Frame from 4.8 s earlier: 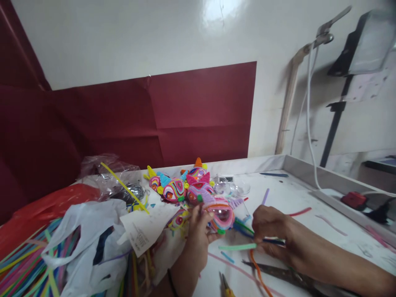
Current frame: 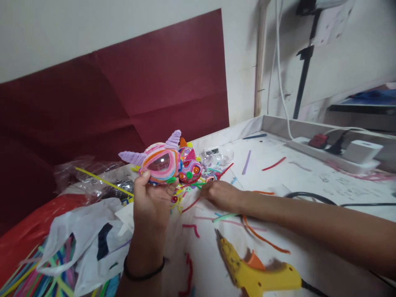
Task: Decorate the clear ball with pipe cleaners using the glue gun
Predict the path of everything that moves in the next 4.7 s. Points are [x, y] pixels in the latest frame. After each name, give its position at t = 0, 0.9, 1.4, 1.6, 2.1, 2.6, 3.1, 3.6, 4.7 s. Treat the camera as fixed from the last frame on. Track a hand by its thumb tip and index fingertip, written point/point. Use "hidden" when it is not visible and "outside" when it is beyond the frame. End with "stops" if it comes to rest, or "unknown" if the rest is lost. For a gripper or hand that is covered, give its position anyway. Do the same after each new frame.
clear ball decorated with pink and purple pipe cleaners: [159, 163] [155, 164] [158, 163] [168, 164] [193, 173] [201, 179] [201, 180] stops
short red pipe cleaner: [274, 165] [274, 165] [274, 165] [274, 165] [253, 159] [200, 176] hidden hidden hidden
long red pipe cleaner: [207, 188] [210, 198] [214, 188] [232, 240] stops
left hand: [149, 169]/[153, 164] [144, 169]/[145, 161] [147, 168]/[151, 158] [160, 170]/[160, 164] [185, 176]/[181, 169] [195, 179]/[188, 172] [197, 181]/[188, 172] [198, 181]/[188, 170] [198, 181]/[191, 169]
right hand: [207, 199]/[204, 204] [224, 193]/[222, 196] [224, 183]/[223, 184] [254, 166]/[249, 168] [261, 161]/[259, 165] [216, 178]/[210, 182] [212, 181]/[207, 185] [215, 182]/[207, 186] [218, 184]/[208, 185]

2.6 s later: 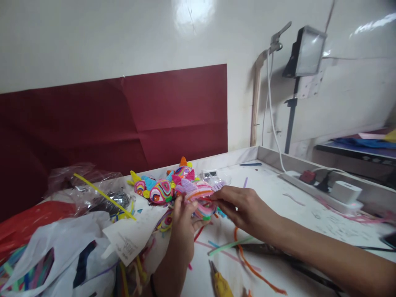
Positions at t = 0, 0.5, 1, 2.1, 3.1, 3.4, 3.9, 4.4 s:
clear ball decorated with pink and purple pipe cleaners: [201, 200] [202, 202] [202, 202] [205, 203] [211, 225] [213, 228] [214, 230] [215, 231]
yellow glue gun: [222, 285] [222, 285] [222, 285] [222, 285] [222, 285] [222, 285] [222, 285] outside
left hand: [195, 200]/[188, 191] [198, 202]/[188, 191] [199, 202]/[189, 189] [199, 202]/[192, 189] [206, 226]/[201, 213] [211, 234]/[205, 215] [215, 238]/[207, 216] [217, 247]/[209, 216]
right hand: [217, 201]/[211, 205] [214, 203]/[208, 208] [217, 205]/[208, 208] [219, 207]/[209, 208] [237, 245]/[227, 245] [235, 251]/[219, 240] [241, 279]/[232, 279] outside

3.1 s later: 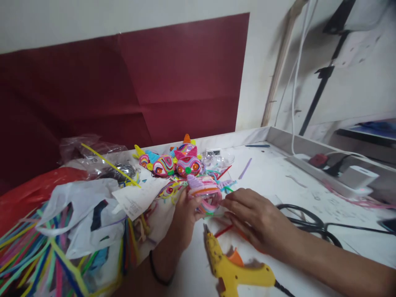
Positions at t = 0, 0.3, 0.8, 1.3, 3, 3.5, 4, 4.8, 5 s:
yellow glue gun: [232, 269] [232, 269] [232, 269] [224, 270] hidden hidden [227, 282] [230, 279] [230, 279]
left hand: [201, 196]/[198, 186] [206, 203]/[202, 187] [208, 206]/[203, 188] [209, 213]/[205, 188] [205, 205]/[196, 185] [202, 200]/[195, 184] [193, 194]/[190, 188] [201, 199]/[190, 183] [201, 199]/[191, 183]
right hand: [228, 213]/[219, 212] [225, 218]/[212, 208] [228, 238]/[220, 238] [230, 266]/[220, 257] unknown

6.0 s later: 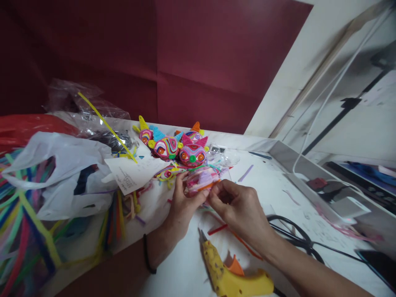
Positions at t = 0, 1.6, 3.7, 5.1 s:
clear ball decorated with pink and purple pipe cleaners: [204, 184] [210, 188] [218, 196] [220, 196]
yellow glue gun: [229, 278] [269, 247] hidden hidden
left hand: [206, 189]/[193, 172] [204, 188]/[202, 178] [210, 199]/[205, 180] [213, 203]/[210, 181]
right hand: [211, 194]/[213, 204] [273, 255]/[248, 234] unknown

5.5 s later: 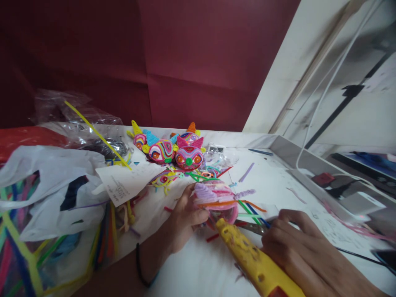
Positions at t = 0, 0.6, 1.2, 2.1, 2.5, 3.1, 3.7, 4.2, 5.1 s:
clear ball decorated with pink and purple pipe cleaners: [218, 204] [219, 204] [220, 205] [220, 206] [220, 206] [220, 205] [212, 199] [211, 197] [205, 190]
yellow glue gun: hidden [255, 263] [255, 265] [254, 265] [254, 265] [253, 266] [228, 284] [228, 294] [228, 294]
left hand: [210, 213]/[208, 186] [210, 213]/[208, 186] [211, 216]/[209, 188] [212, 216]/[210, 188] [212, 216]/[210, 187] [211, 213]/[211, 190] [203, 201]/[202, 185] [205, 201]/[200, 182] [206, 202]/[196, 179]

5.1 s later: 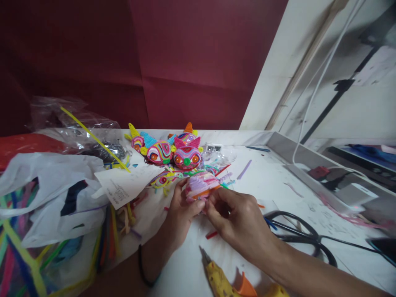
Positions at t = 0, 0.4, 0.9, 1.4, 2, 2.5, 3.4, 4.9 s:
yellow glue gun: [224, 284] [224, 284] [224, 284] [224, 284] [224, 284] [224, 284] outside [242, 294]
left hand: [204, 201]/[194, 179] [203, 197]/[191, 178] [198, 195]/[187, 178] [196, 194]/[194, 180] [190, 186]/[195, 179] [192, 185]/[195, 179] [191, 188]/[195, 181] [194, 194]/[199, 183]
right hand: [210, 203]/[210, 214] [207, 201]/[209, 212] [202, 200]/[206, 209] [226, 189]/[227, 185] [230, 183]/[234, 180] [321, 223]/[335, 231] outside/[260, 296] [230, 194]/[224, 191]

